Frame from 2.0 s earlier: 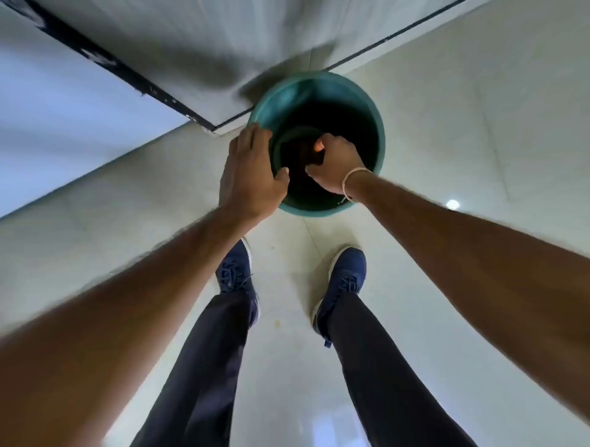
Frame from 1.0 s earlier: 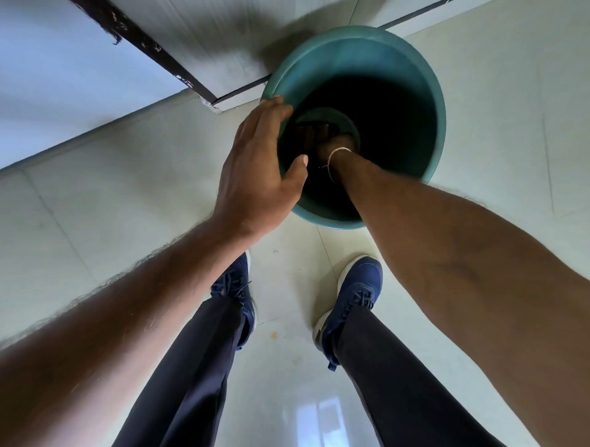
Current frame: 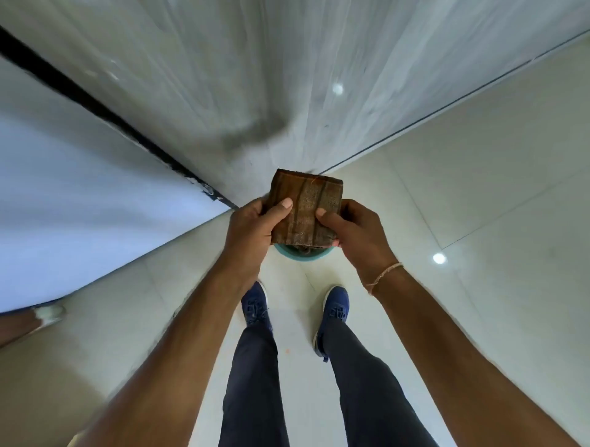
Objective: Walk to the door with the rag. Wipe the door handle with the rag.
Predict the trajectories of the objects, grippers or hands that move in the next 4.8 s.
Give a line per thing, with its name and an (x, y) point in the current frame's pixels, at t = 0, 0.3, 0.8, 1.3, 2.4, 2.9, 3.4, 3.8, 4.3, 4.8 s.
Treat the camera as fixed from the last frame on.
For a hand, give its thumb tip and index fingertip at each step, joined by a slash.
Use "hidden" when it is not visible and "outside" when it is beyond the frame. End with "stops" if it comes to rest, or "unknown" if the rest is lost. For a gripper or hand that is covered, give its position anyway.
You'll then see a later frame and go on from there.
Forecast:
brown folded rag: (305, 208) (248, 313) hidden hidden hidden hidden hidden hidden hidden hidden
left hand: (289, 202)/(293, 200) (223, 264)/(229, 265) outside unknown
right hand: (319, 212)/(320, 207) (283, 267)/(289, 250) outside unknown

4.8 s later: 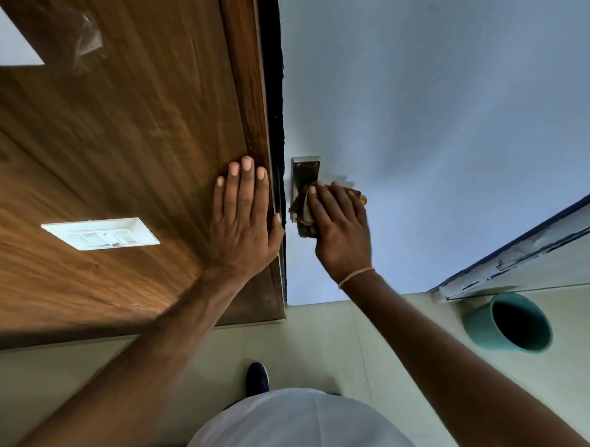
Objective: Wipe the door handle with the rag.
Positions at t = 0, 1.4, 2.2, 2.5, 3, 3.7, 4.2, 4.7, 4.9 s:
brown folded rag: (318, 206) (352, 206) (346, 206) (335, 205) (329, 207) (312, 202) (328, 208) (353, 208) (333, 209)
right hand: (329, 222)/(320, 190) (368, 229)/(367, 189) (357, 224)/(351, 185) (345, 223)/(339, 185) (333, 226)/(328, 188) (318, 223)/(295, 209) (339, 225)/(317, 212) (361, 227)/(343, 211) (338, 229)/(320, 214)

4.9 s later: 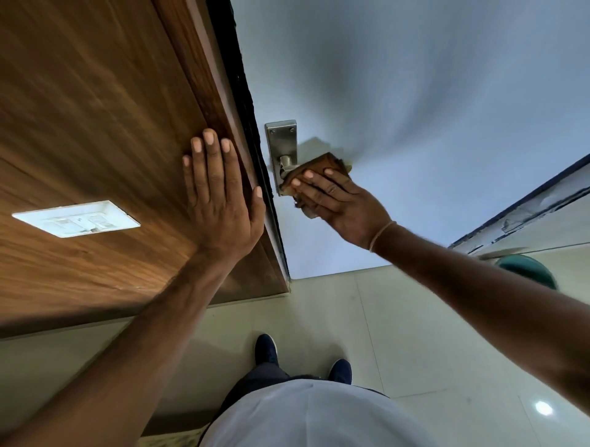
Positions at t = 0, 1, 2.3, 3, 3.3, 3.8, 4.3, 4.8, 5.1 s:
brown folded rag: (315, 178) (305, 167) (310, 164) (328, 170) (333, 181) (339, 170) (312, 194) (295, 194) (324, 186)
right hand: (322, 199)/(302, 185) (300, 199)/(300, 157) (305, 178)/(301, 156) (329, 191)/(335, 160) (333, 177)/(332, 172) (343, 190)/(344, 161) (314, 189)/(312, 177) (305, 193)/(300, 175) (329, 194)/(326, 174)

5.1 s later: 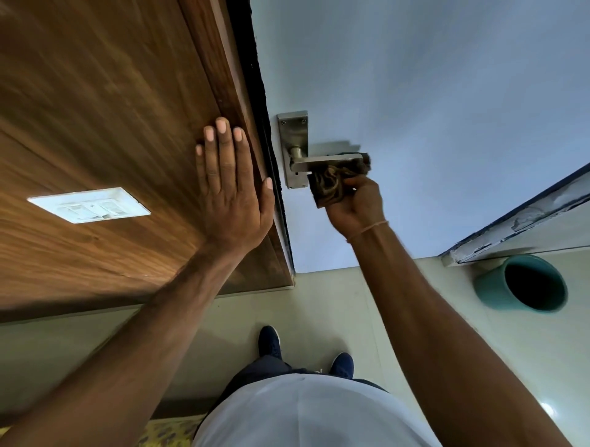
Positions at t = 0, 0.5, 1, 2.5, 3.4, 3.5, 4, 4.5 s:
brown folded rag: (334, 179) (321, 181) (321, 180) (300, 158) (321, 154) (321, 152) (323, 150) (349, 178)
right hand: (338, 186)/(336, 167) (332, 188)/(330, 165) (344, 176)/(329, 155) (297, 174)/(295, 154) (289, 168)/(287, 165) (286, 172)/(283, 171) (309, 178)/(305, 180) (355, 195)/(349, 174)

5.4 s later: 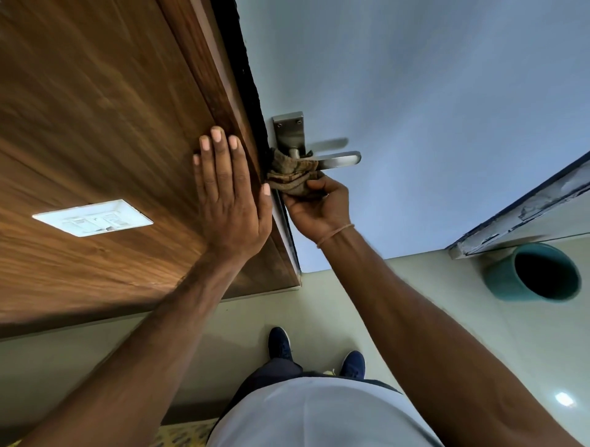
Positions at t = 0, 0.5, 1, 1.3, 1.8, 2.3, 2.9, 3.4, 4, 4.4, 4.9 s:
brown folded rag: (294, 173) (299, 176) (307, 173) (337, 169) (317, 157) (301, 147) (293, 164) (298, 161) (352, 153) (316, 191) (327, 166)
right hand: (305, 189)/(301, 166) (318, 185)/(321, 162) (326, 183)/(332, 156) (350, 180)/(356, 159) (329, 161)/(326, 149) (318, 150)/(321, 141) (309, 173)/(285, 160) (319, 169)/(289, 155) (347, 171)/(354, 144) (320, 187)/(317, 180) (331, 174)/(325, 166)

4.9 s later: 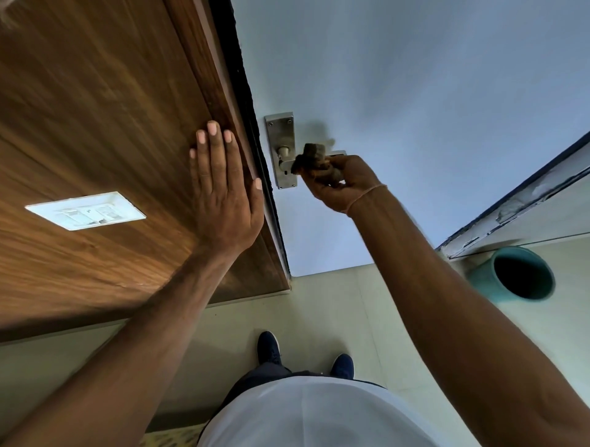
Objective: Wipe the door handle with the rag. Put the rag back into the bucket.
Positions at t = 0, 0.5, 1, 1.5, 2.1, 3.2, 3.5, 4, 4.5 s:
brown folded rag: (315, 163) (311, 147) (356, 165) (360, 185) (497, 247) outside outside outside hidden
left hand: (250, 175)/(219, 135) (248, 175)/(219, 136) (252, 175)/(221, 137) (328, 182)/(332, 168) (475, 221)/(482, 229) outside outside (570, 241)/(561, 244) (511, 272)/(501, 263)
right hand: (319, 171)/(313, 164) (314, 171)/(318, 146) (363, 185)/(363, 165) (375, 166)/(355, 170) (522, 228)/(498, 220) outside outside outside (512, 274)/(509, 271)

